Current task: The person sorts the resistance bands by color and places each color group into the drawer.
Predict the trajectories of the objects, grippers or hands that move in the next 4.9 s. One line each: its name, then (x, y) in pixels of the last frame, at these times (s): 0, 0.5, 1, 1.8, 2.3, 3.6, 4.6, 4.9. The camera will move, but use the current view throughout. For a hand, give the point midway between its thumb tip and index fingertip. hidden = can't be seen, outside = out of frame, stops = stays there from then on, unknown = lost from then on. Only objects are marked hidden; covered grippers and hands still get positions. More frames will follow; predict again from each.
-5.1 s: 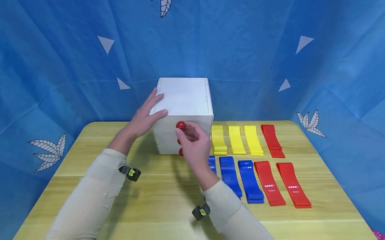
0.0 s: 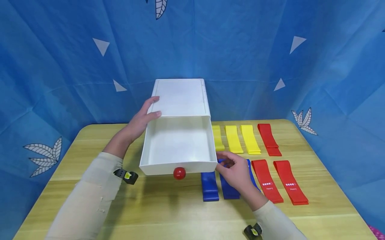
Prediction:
blue resistance band: (209, 179) (209, 179) (209, 179) (209, 179) (212, 180) (213, 182) (228, 161) (233, 154)
right hand: (214, 157) (213, 154) (211, 156) (210, 156) (209, 158) (216, 163) (234, 151) (242, 142)

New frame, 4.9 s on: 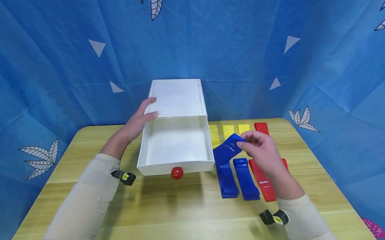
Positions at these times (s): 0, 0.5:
blue resistance band: (227, 149) (239, 127)
right hand: (239, 141) (254, 116)

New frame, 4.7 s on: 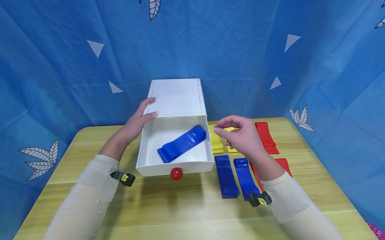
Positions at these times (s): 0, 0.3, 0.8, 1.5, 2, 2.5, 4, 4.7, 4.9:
blue resistance band: (227, 176) (227, 176) (227, 176) (227, 176) (227, 176) (227, 176) (225, 175) (226, 153) (229, 144)
right hand: (217, 127) (222, 133) (225, 142) (226, 150) (226, 154) (225, 156) (227, 157) (233, 142) (237, 135)

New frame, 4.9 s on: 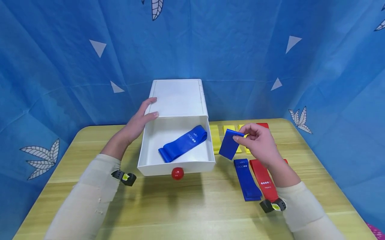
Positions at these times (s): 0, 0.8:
blue resistance band: (231, 145) (232, 118)
right hand: (238, 136) (245, 104)

